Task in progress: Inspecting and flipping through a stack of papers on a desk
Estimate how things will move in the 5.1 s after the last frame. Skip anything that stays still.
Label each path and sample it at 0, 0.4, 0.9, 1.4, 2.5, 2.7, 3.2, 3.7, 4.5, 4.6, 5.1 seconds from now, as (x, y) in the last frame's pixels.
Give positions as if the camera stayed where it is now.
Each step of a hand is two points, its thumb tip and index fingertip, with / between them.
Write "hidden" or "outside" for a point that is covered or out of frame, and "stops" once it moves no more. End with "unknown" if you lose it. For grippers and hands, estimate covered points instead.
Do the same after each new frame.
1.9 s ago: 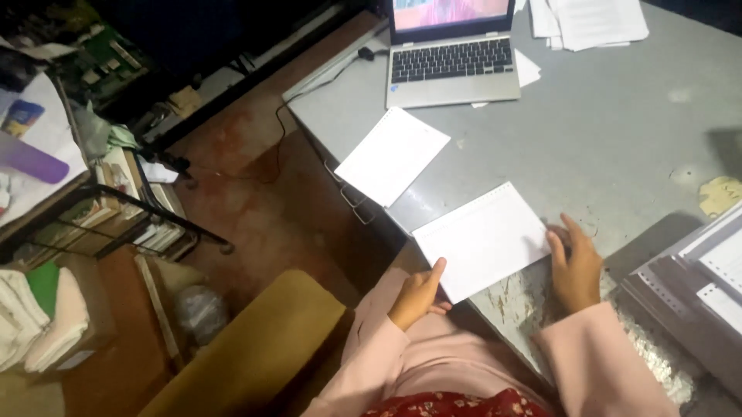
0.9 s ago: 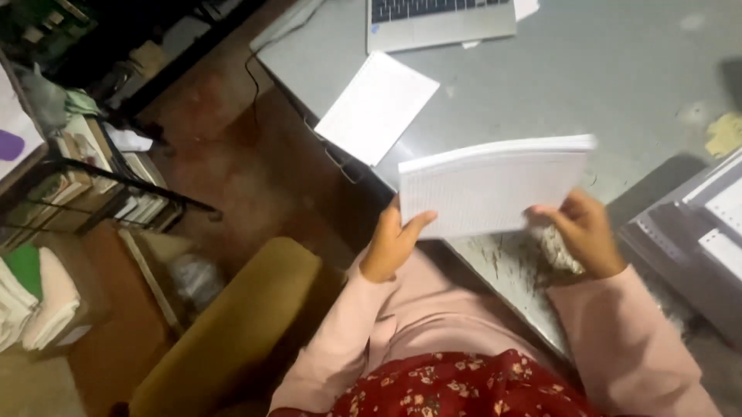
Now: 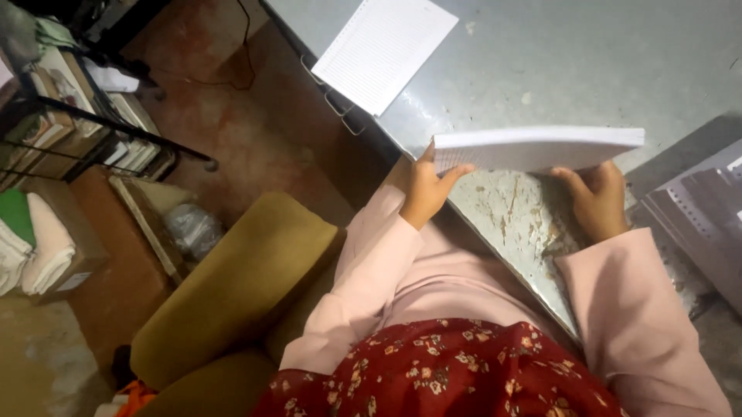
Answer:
stack of lined paper: (536, 151) (532, 134) (531, 130) (535, 130) (522, 128) (531, 129) (522, 132) (517, 143) (511, 147) (512, 146) (508, 137)
left hand: (470, 167)/(457, 145) (484, 269)/(483, 265) (487, 276)/(486, 272) (427, 229)/(432, 224) (284, 187)/(265, 152) (265, 171)/(232, 167) (417, 166)/(378, 96) (457, 154)/(453, 140) (456, 155)/(444, 139) (457, 154)/(432, 131) (450, 154)/(433, 139)
right hand: (554, 169)/(564, 157) (551, 164)/(569, 154) (552, 162)/(570, 150) (555, 163)/(566, 159) (547, 161)/(551, 162) (551, 164)/(559, 157) (549, 167)/(558, 154) (549, 164)/(561, 151) (543, 168)/(551, 155) (544, 168)/(551, 157) (545, 164)/(549, 151)

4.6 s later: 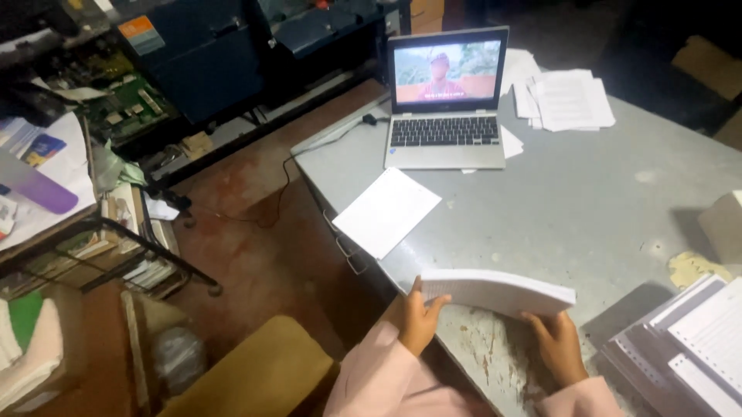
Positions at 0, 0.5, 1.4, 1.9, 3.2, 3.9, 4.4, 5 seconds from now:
stack of lined paper: (495, 293) (491, 285) (480, 297) (472, 336) (476, 339) (481, 301) stops
left hand: (450, 296)/(429, 275) (444, 295)/(430, 282) (390, 298)/(425, 299) (439, 336)/(434, 329) (435, 337)/(426, 305) (441, 291)/(423, 259) (471, 272)/(479, 270) (471, 277)/(482, 277)
right hand: (525, 315)/(530, 306) (524, 311)/(526, 300) (504, 322)/(501, 308) (489, 344)/(495, 332) (504, 351)/(493, 339) (497, 307)/(501, 298) (499, 305)/(508, 297) (513, 293)/(522, 295)

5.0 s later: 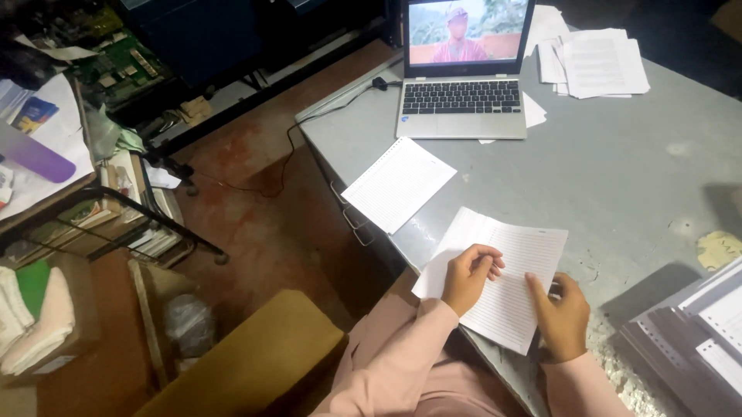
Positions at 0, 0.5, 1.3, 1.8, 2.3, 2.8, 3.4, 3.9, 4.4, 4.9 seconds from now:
stack of lined paper: (496, 279) (469, 259) stops
left hand: (488, 258)/(499, 259) (509, 272)/(506, 265) (502, 275)/(496, 250) (502, 275)/(494, 259) (502, 277)/(494, 263) (495, 260)/(506, 245) (494, 262)/(492, 227) (508, 271)/(509, 243) (509, 269)/(512, 241) (506, 260)/(506, 232)
right hand: (532, 275)/(539, 277) (519, 285)/(521, 269) (473, 300)/(518, 250) stops

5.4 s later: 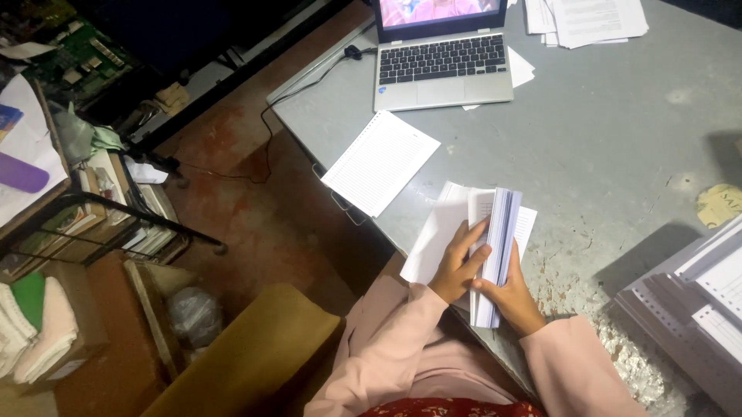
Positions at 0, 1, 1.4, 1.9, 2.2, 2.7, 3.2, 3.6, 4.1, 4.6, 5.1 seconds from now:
left hand: (489, 245)/(493, 215) (490, 244)/(493, 216) (478, 240)/(478, 205) (495, 252)/(493, 221) stops

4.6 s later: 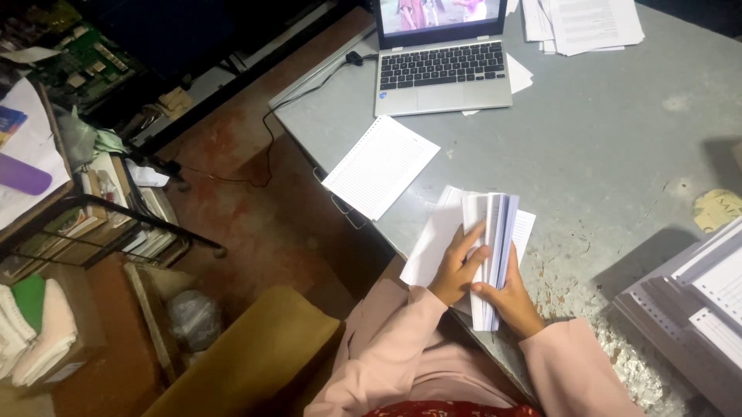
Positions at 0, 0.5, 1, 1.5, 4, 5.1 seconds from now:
sheaf of lined sheets: (489, 259) (487, 259) (486, 260) (487, 260) (635, 386) hidden
left hand: (488, 248)/(489, 220) (490, 249)/(492, 220) (480, 245)/(486, 223) (487, 246)/(487, 218) (547, 346)/(564, 346) (354, 178)/(321, 181)

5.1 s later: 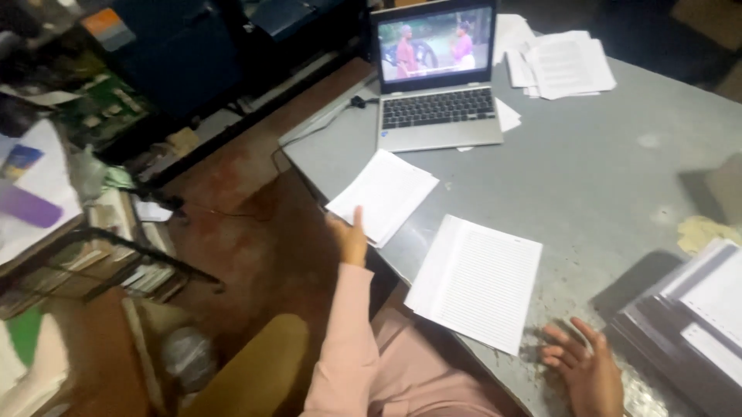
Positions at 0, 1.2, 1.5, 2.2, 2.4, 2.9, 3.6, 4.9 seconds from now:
stack of lined paper: (477, 283) (477, 283) (477, 283) (477, 283) (477, 283) (477, 283) (424, 243) (398, 226)
stack of hole-punched lined sheets: (383, 197) (385, 197) (406, 198) (413, 223) (461, 271) (552, 373) (554, 350) (541, 322)
left hand: (358, 210)/(326, 212) (369, 226)/(337, 217) (385, 232)/(372, 227) (374, 247)/(367, 232) (405, 280)/(396, 256) (403, 288)/(406, 312) (380, 254)/(376, 261) (490, 311)/(483, 288)
right hand: (596, 331)/(572, 321) (535, 320)/(542, 294) (532, 319)/(539, 293) (541, 318)/(553, 289) (568, 323)/(570, 287) (598, 387)/(603, 366) (599, 373)/(603, 350) (587, 338)/(612, 299)

